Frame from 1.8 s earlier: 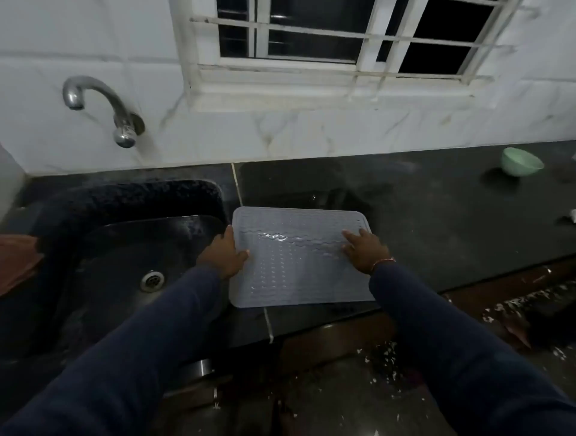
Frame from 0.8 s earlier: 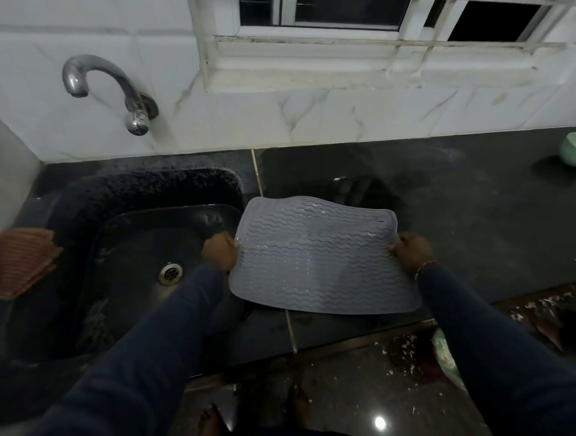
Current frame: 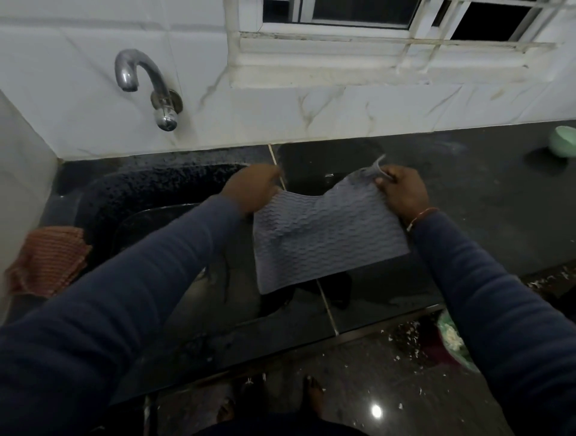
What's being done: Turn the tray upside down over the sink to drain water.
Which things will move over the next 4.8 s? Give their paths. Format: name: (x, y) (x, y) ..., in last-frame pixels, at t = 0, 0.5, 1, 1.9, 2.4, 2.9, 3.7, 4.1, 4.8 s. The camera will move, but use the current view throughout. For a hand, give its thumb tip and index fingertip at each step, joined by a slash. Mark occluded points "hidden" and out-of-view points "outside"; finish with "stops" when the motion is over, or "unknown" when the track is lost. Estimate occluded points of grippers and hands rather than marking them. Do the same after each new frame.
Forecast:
gray ribbed silicone tray: (326, 236) (294, 200) (225, 191) (191, 174) (192, 185) (189, 190) (354, 214) (348, 222) (364, 224)
left hand: (276, 188)/(277, 179) (276, 109)/(270, 109) (144, 111)/(157, 115) (83, 99)/(96, 105) (78, 109)/(91, 112) (77, 121)/(85, 125) (341, 147)/(324, 128) (283, 227)/(282, 240) (297, 251)/(292, 248)
right hand: (378, 181)/(371, 177) (292, 128)/(293, 121) (273, 126)/(279, 130) (252, 102)/(253, 109) (242, 108)/(241, 113) (244, 121)/(249, 123) (437, 227)/(429, 222) (420, 232)/(420, 240) (447, 246)/(444, 253)

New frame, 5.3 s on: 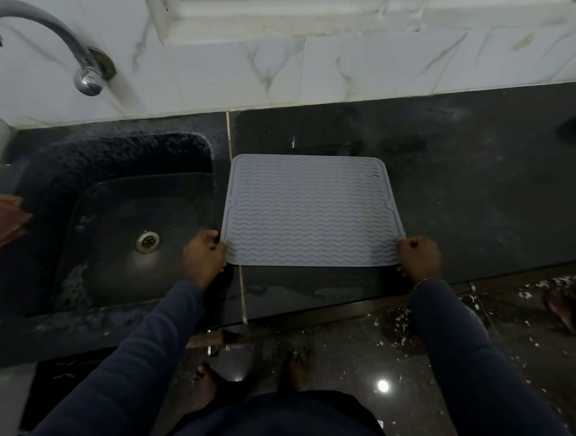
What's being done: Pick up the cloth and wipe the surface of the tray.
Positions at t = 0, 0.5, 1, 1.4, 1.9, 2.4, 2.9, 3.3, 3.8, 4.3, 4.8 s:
red checkered cloth: (11, 218) (11, 218) (11, 218) (1, 216) outside (250, 205) (330, 215) (323, 260) (305, 240) (388, 255) (397, 264)
left hand: (226, 241)/(216, 236) (210, 252)/(205, 251) (14, 249)/(0, 235) outside (25, 233)/(3, 235) (224, 200)/(215, 175) (299, 222)/(298, 216) (282, 244)/(278, 233) (278, 237)/(276, 225) stops
right hand: (399, 237)/(401, 251) (299, 234)/(302, 241) (101, 242)/(103, 242) (108, 250)/(113, 252) (127, 247)/(131, 249) (253, 179)/(232, 182) (324, 211)/(328, 189) (326, 267)/(329, 268) (286, 247)/(310, 230) (377, 244)/(381, 243) (389, 243)/(403, 254)

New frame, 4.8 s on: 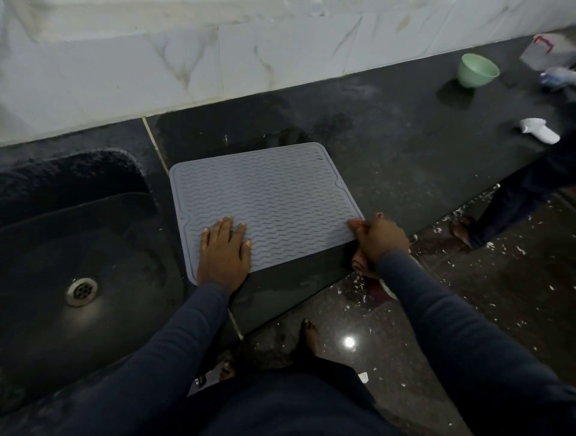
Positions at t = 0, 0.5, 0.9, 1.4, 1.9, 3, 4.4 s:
red checkered cloth: (360, 236) (351, 228) (278, 235) (262, 235) (269, 226) (290, 228) (269, 233)
right hand: (352, 219)/(364, 225) (350, 224)/(351, 221) (276, 249)/(271, 236) (254, 243)/(250, 234) (261, 230)/(262, 224) (284, 229)/(285, 220) (277, 244)/(280, 222)

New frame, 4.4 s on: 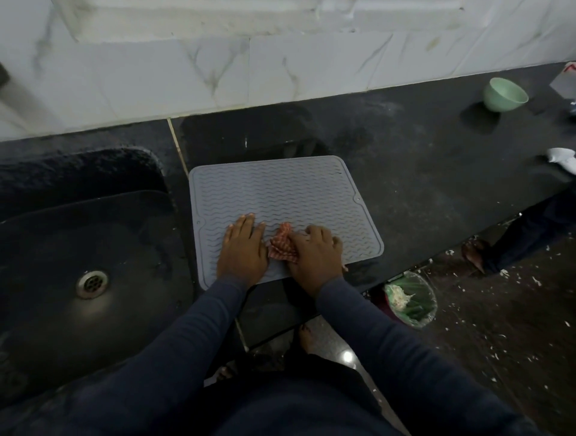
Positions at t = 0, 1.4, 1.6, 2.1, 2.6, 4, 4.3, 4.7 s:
red checkered cloth: (284, 245) (276, 224) (318, 218) (293, 224) (299, 238) (340, 237) (376, 251) (276, 254)
left hand: (261, 245)/(260, 227) (261, 236)/(256, 223) (260, 234)/(257, 223) (261, 235)/(257, 222) (265, 238)/(263, 225) (269, 245)/(267, 229) (269, 245)/(267, 229) (271, 251)/(268, 229)
right hand: (290, 257)/(294, 234) (277, 227)/(275, 216) (314, 221)/(315, 216) (289, 226)/(290, 219) (299, 247)/(297, 231) (328, 244)/(337, 241) (374, 262)/(377, 254) (267, 269)/(273, 254)

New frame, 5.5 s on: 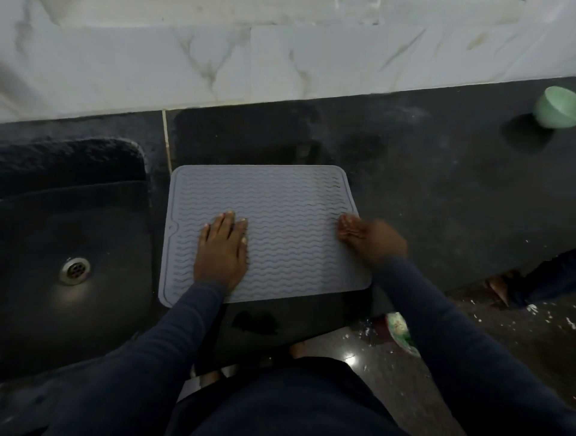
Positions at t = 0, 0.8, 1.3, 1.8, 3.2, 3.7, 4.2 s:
red checkered cloth: (349, 228) (322, 203) (348, 206) (341, 201) (297, 187) (324, 190) (337, 197)
left hand: (242, 238)/(241, 222) (242, 231)/(231, 202) (242, 219)/(238, 201) (241, 220)/(237, 203) (244, 212)/(240, 192) stops
right hand: (338, 223)/(353, 225) (317, 195)/(325, 202) (340, 202)/(354, 210) (329, 191)/(342, 198) (289, 180)/(296, 184) (318, 181)/(327, 193) (329, 191)/(345, 202)

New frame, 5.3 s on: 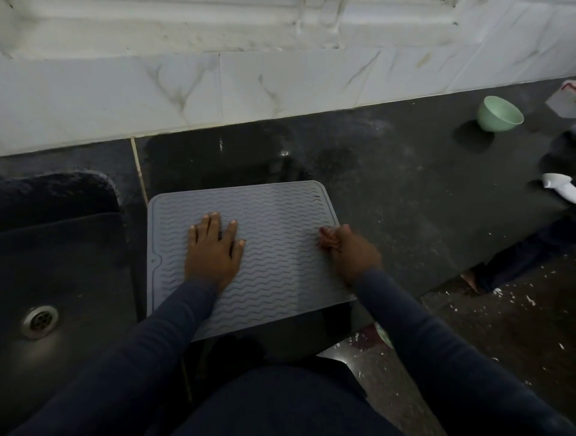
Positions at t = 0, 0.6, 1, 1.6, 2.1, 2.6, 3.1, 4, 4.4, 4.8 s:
red checkered cloth: (328, 239) (301, 268) (348, 274) (333, 265) (333, 229) (304, 252) (307, 211) (252, 222) (243, 202) (306, 195)
left hand: (240, 240)/(232, 219) (262, 271)/(257, 252) (260, 270)/(256, 251) (258, 272)/(252, 246) (259, 269)/(253, 249) (262, 270)/(254, 250) (253, 261)/(242, 241) (218, 232)/(208, 211) (220, 219)/(210, 200) (220, 220)/(206, 200)
right hand: (325, 240)/(336, 242) (294, 271)/(305, 267) (339, 279)/(353, 271) (322, 272)/(334, 266) (324, 228)/(335, 228) (298, 253)/(306, 250) (298, 218)/(299, 207) (246, 224)/(255, 218) (235, 206)/(237, 195) (308, 199)/(315, 196)

